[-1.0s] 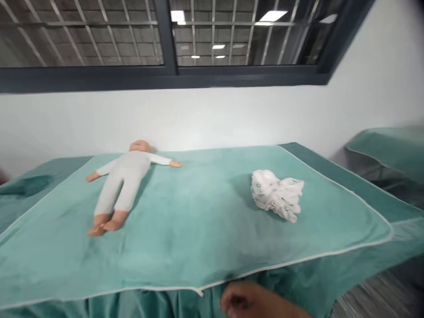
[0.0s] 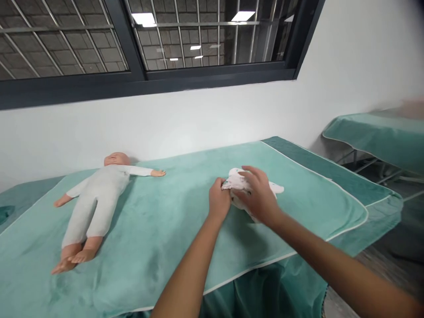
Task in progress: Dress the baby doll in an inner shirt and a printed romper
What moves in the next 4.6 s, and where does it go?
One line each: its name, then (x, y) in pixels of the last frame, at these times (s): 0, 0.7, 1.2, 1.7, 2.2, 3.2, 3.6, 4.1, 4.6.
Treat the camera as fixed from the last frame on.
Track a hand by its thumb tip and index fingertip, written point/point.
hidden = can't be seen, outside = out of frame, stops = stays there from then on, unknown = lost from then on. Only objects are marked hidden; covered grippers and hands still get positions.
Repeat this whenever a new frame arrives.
white printed long-sleeved baby shirt: (237, 184) (197, 200) (167, 227) (177, 222) (173, 222) (197, 213) (200, 212) (197, 200) (199, 201)
white printed baby romper pants: (264, 196) (227, 206) (255, 189) (285, 197) stops
left hand: (229, 185)/(232, 189) (174, 193)/(176, 186) (113, 226)/(119, 211) (133, 219)/(145, 205) (136, 211)/(146, 208) (139, 198)/(139, 193) (181, 212)/(186, 204) (178, 188)/(173, 180) (181, 185)/(175, 180)
right hand: (238, 190)/(237, 177) (225, 215)/(224, 194) (253, 192)/(248, 184) (192, 230)/(191, 204) (163, 219)/(154, 207) (231, 175)/(227, 175) (202, 202)/(200, 200) (201, 184)/(198, 171) (194, 181)/(200, 172)

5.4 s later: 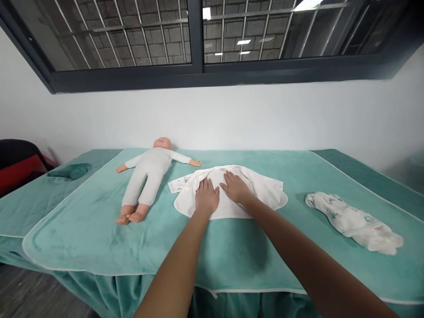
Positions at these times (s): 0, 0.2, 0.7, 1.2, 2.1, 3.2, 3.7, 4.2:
left hand: (217, 187)/(210, 180) (217, 189)/(210, 181) (215, 190)/(211, 183) (211, 190)/(212, 184) (211, 191)/(212, 186) (203, 195)/(208, 189) stops
right hand: (222, 185)/(225, 175) (222, 187)/(226, 177) (251, 194)/(247, 187) (280, 171)/(282, 174) (217, 182)/(216, 176) (211, 199)/(212, 187) (216, 191)/(220, 180) (232, 182)/(238, 174)

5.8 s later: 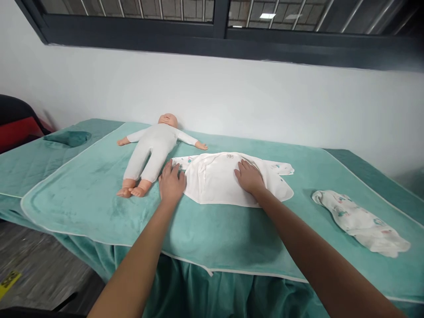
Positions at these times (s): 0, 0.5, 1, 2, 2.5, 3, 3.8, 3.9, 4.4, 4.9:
baby doll with white cloth body: (156, 141) (156, 141) (156, 141) (156, 141) (158, 143) (157, 144) (227, 160) (234, 163) (236, 164) (236, 171)
white printed long-sleeved baby shirt: (227, 178) (227, 180) (231, 178) (224, 186) (224, 186) (224, 186) (224, 186) (224, 186) (224, 186) (210, 187)
left hand: (182, 173)/(180, 165) (172, 179)/(178, 174) (173, 178)/(178, 174) (175, 178)/(181, 175) (156, 169)/(149, 160) (154, 184)/(148, 178) (241, 225)/(227, 206) (251, 230)/(236, 208) (234, 205)/(229, 192) (210, 174)/(213, 173)
right hand: (236, 170)/(239, 163) (224, 170)/(230, 160) (202, 196)/(201, 182) (225, 185)/(227, 175) (175, 132)/(182, 131) (172, 119)/(172, 123) (233, 135)/(230, 145) (239, 139)/(235, 146) (236, 141)/(239, 140) (194, 164)/(196, 160)

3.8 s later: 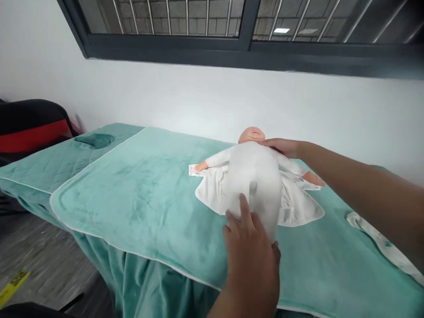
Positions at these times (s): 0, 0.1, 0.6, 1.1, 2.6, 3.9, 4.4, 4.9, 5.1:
baby doll with white cloth body: (252, 170) (261, 173) (262, 173) (258, 179) (262, 171) (261, 177) (266, 169) (260, 172) (262, 173)
white printed long-sleeved baby shirt: (288, 199) (288, 199) (288, 199) (228, 198) (229, 190) (230, 189) (233, 190) (278, 199) (280, 200)
left hand: (270, 243)/(253, 219) (281, 251)/(262, 223) (260, 219)/(253, 204) (229, 182)/(233, 182) (221, 169)/(218, 167) (226, 170)/(226, 166) (233, 159)/(235, 164) (241, 150)/(241, 158) (247, 150)/(246, 158)
right hand: (258, 144)/(253, 153) (263, 148)/(257, 155) (258, 149)/(260, 148) (213, 171)/(214, 167) (222, 162)/(228, 161) (277, 161)/(277, 169) (269, 161)/(279, 156) (268, 168)/(268, 157) (266, 171)/(262, 158)

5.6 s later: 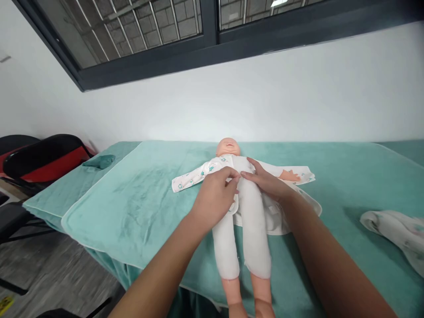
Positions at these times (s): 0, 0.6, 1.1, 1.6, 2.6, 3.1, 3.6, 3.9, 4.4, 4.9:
baby doll with white cloth body: (237, 187) (242, 181) (231, 180) (225, 181) (229, 186) stops
white printed long-sleeved baby shirt: (222, 177) (262, 195) (271, 202) (261, 199) (275, 181) (240, 189) (230, 185) stops
left hand: (233, 179)/(239, 183) (251, 192)/(253, 191) (278, 174)/(278, 171) (256, 160)/(263, 158) unknown
right hand: (242, 172)/(247, 159) (285, 169)/(287, 174) (301, 173)/(294, 170) (274, 176)/(279, 178) (274, 165)/(261, 149) (255, 177)/(241, 170) (242, 169)/(239, 158) (258, 183)/(248, 178) (259, 221)/(262, 223) (291, 243)/(291, 231)

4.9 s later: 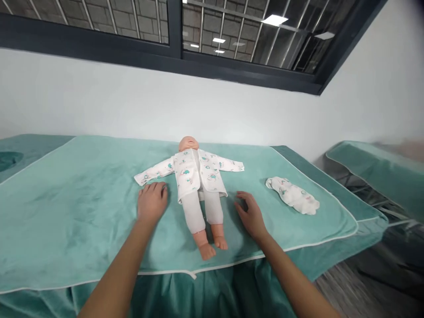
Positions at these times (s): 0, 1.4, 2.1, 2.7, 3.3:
white printed baby romper pants: (293, 195) (218, 167) (220, 189) (198, 194) (217, 222)
left hand: (165, 189)/(166, 187) (189, 179)/(177, 167) (219, 218)/(213, 194) (149, 175)/(150, 181) (212, 209)/(197, 215)
right hand: (237, 203)/(237, 197) (221, 165)/(217, 163) (231, 197)/(222, 188) (256, 203)/(251, 198) (239, 198)/(233, 189)

